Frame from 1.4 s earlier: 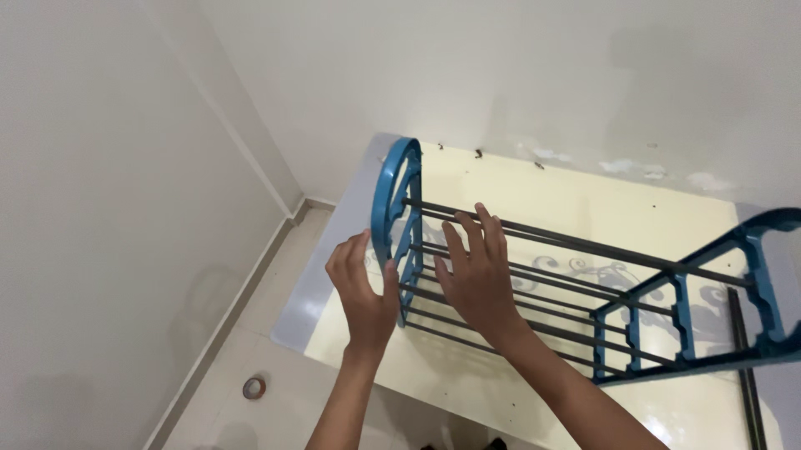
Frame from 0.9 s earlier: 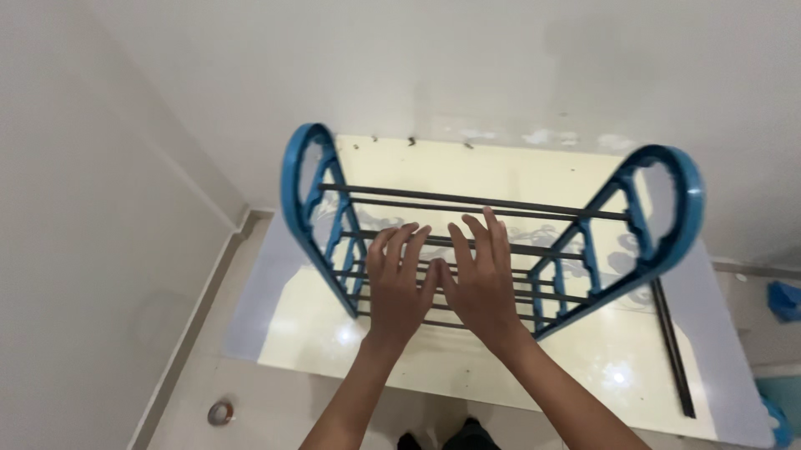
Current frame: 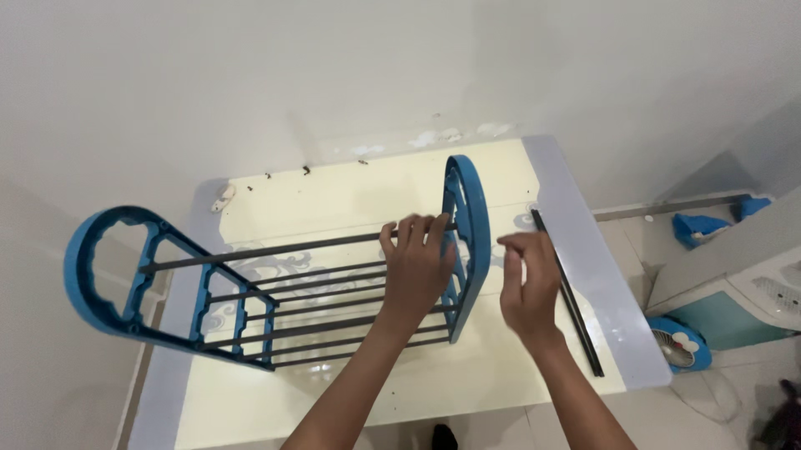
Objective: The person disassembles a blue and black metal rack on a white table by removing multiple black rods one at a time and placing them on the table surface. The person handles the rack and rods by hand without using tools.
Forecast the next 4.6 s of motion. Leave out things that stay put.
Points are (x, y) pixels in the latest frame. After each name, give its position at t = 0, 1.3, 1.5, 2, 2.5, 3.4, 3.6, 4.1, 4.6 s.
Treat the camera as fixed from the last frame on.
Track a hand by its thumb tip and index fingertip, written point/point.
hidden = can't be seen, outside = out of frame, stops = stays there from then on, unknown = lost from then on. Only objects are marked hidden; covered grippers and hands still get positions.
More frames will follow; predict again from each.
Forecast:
black metal rod: (298, 247) (283, 252) (277, 264) (303, 305) (338, 353) (456, 403) (496, 407) (603, 392) (626, 331)
left hand: (451, 246)/(444, 218) (434, 247)/(431, 238) (429, 267)/(427, 258) (401, 321)/(392, 309) (391, 363)/(383, 349) (416, 384)/(404, 379) (445, 387)/(434, 383) (526, 388)/(518, 381) (543, 322)/(545, 299)
right hand: (512, 249)/(503, 243) (547, 213)/(534, 204) (518, 274)/(509, 266) (489, 329)/(488, 316) (429, 369)/(429, 354) (458, 402)/(454, 385) (490, 407)/(487, 391) (581, 398)/(574, 388) (609, 343)/(601, 328)

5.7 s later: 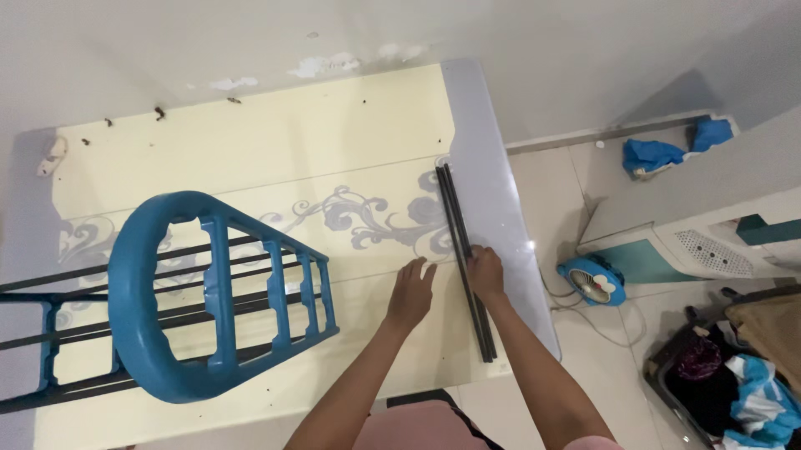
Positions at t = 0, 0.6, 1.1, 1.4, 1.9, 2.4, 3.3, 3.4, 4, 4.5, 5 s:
black metal rod: (469, 260) (458, 265) (443, 269) (435, 269) (419, 261) stops
black metal rod: (131, 374) (131, 374) (131, 374) (131, 374) (131, 374) (131, 374) (141, 325) (144, 324) (149, 316) (140, 321) (129, 331)
left hand: (425, 286)/(433, 264) (426, 286)/(428, 260) (413, 296)/(413, 265) (409, 307)/(407, 274) (402, 324)/(390, 288) (298, 370)/(276, 340) outside outside outside outside outside
right hand: (470, 257)/(469, 248) (452, 278)/(460, 253) (439, 286)/(449, 257) (430, 287)/(440, 256) (418, 310)/(427, 274) (306, 368)/(297, 344) outside outside/(5, 344) (21, 350)/(42, 338) (24, 359)/(35, 343) (36, 358)/(21, 337)

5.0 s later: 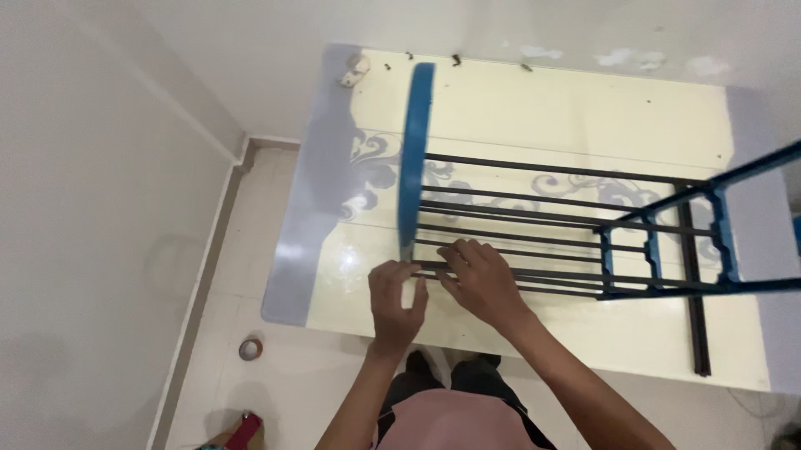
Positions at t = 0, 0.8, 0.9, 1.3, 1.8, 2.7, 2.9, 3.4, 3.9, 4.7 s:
black metal rod: (569, 276) (534, 297) (529, 298) (531, 302) (542, 305) (539, 306) (550, 324) (547, 361) (516, 400) (595, 440)
left hand: (422, 276)/(416, 264) (549, 310)/(556, 281) (572, 315)/(579, 289) (660, 325)/(666, 305) (667, 315)/(665, 307) (669, 319)/(646, 314) (665, 319)/(648, 312) (666, 362)/(645, 348) (615, 402)/(599, 393) (557, 422)/(551, 413)
right hand: (442, 273)/(443, 252) (556, 325)/(582, 295) (581, 328)/(609, 301) (676, 337)/(696, 332) (696, 325)/(707, 310) (698, 325)/(708, 312) (700, 328)/(715, 312) (692, 366)/(695, 357) (659, 422)/(664, 407) (636, 443)/(632, 431)

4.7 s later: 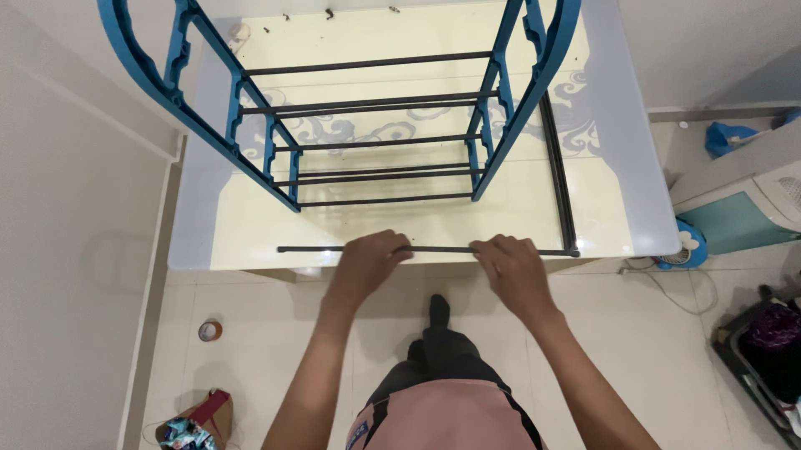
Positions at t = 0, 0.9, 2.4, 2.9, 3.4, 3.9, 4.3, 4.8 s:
black metal rod: (428, 249) (548, 263) (570, 173) (552, 179) (544, 175) (549, 152) (554, 136) (554, 136)
left hand: (409, 254)/(406, 249) (469, 253)/(475, 238) (548, 186)/(539, 161) (548, 192)/(535, 169) (540, 194)/(531, 173) (527, 182)/(517, 156) (532, 193)/(520, 167) (457, 193)/(442, 170)
right hand: (477, 255)/(473, 246) (536, 270)/(531, 257) (565, 175)/(564, 168) (548, 179)/(548, 173) (540, 181)/(540, 169) (543, 169)/(545, 145) (542, 181)/(546, 153) (469, 197)/(469, 169)

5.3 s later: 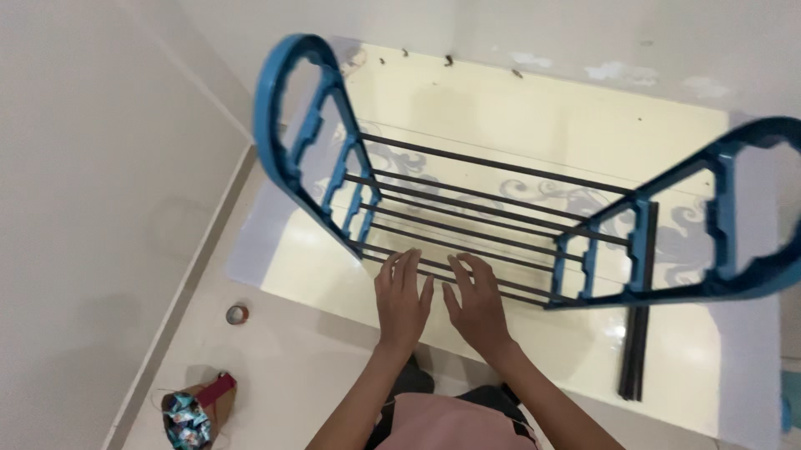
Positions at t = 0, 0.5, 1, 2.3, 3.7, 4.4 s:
left hand: (431, 278)/(418, 251) (327, 226)/(322, 212) (368, 184)/(371, 173) (370, 185)/(372, 177) (340, 229)/(336, 225) (490, 253)/(497, 225)
right hand: (445, 286)/(451, 258) (394, 213)/(394, 184) (380, 189)/(384, 181) (374, 191)/(377, 177) (399, 213)/(410, 181) (498, 272)/(521, 242)

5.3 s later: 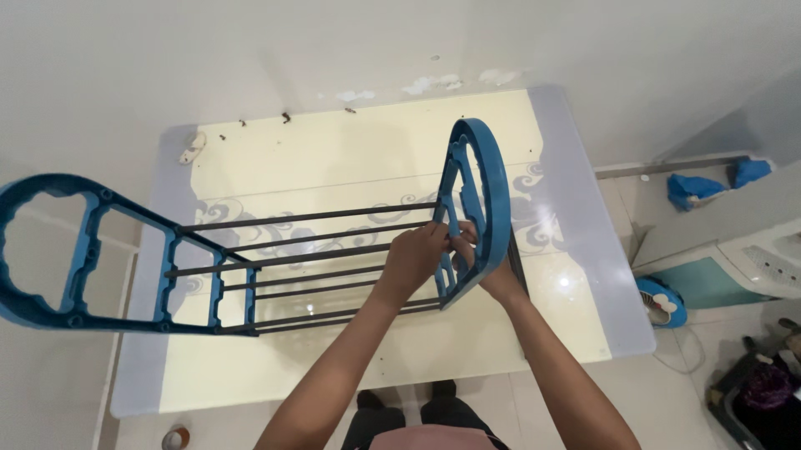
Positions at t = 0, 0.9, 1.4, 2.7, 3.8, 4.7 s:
black metal rod: (313, 255) (293, 281) (298, 318) (489, 407) (553, 261) (531, 261)
left hand: (450, 243)/(443, 237) (433, 265)/(428, 257) (404, 329)/(402, 316) (435, 375)/(432, 366) (513, 310)/(509, 282) (511, 291)/(502, 267)
right hand: (454, 237)/(447, 231) (516, 281)/(511, 277) (466, 335)/(464, 321) (494, 403)/(494, 391) (559, 303)/(561, 300) (521, 271)/(524, 266)

